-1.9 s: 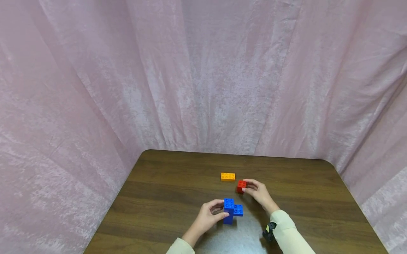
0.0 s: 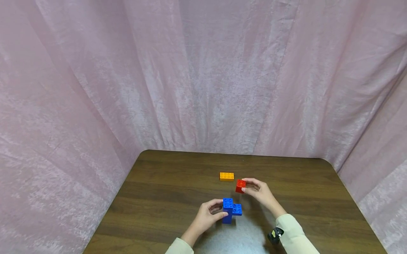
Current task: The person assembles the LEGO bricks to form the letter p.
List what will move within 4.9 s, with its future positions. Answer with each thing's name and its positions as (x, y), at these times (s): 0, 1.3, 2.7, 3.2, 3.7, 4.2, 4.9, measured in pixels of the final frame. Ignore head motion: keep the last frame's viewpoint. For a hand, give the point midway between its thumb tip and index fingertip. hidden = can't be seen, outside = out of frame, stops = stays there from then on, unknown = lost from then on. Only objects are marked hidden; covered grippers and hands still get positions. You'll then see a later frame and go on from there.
red LEGO brick: (241, 186) (242, 193) (243, 205) stops
right hand: (240, 184) (243, 191) (242, 203) stops

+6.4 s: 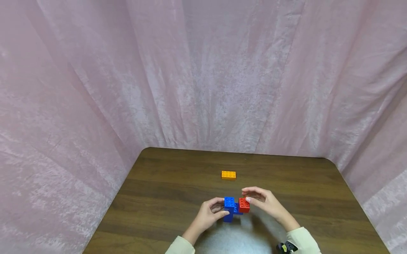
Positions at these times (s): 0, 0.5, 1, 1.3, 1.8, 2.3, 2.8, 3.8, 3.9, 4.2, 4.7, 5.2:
right hand: (243, 193) (242, 175) (238, 170) (235, 169) (232, 172) (233, 176) (231, 177) (232, 178) (233, 177) (234, 176) (234, 174) (234, 173)

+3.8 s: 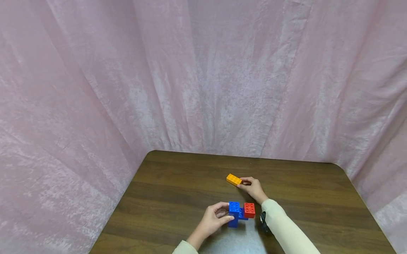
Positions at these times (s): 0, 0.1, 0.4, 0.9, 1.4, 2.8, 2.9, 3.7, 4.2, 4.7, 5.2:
yellow LEGO brick: (234, 180) (234, 180) (235, 180) (234, 178) (234, 177) (237, 186) (237, 187) (241, 199) (241, 204) stops
right hand: (237, 182) (238, 182) (239, 181) (238, 179) (239, 177) (242, 186) (242, 187) (247, 198) (247, 203) (246, 204) (240, 203)

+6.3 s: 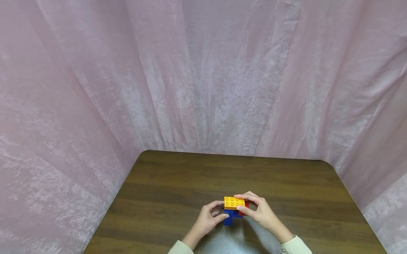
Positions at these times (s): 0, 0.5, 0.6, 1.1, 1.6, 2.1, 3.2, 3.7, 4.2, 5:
blue LEGO brick tower: (229, 215) (229, 215) (229, 215) (231, 215) (230, 215) (229, 208) (226, 200) stops
red LEGO brick: (244, 210) (244, 210) (244, 210) (250, 213) (247, 211) (245, 201) (240, 188) (239, 188) stops
yellow LEGO brick: (235, 203) (234, 203) (234, 203) (242, 205) (238, 203) (235, 192) (230, 178) (230, 179) (229, 180) (229, 183)
left hand: (226, 208) (225, 209) (225, 209) (225, 210) (225, 210) (224, 204) (220, 197) stops
right hand: (234, 201) (235, 200) (236, 200) (244, 204) (240, 202) (241, 192) (240, 185) (239, 186) (238, 188) (237, 190)

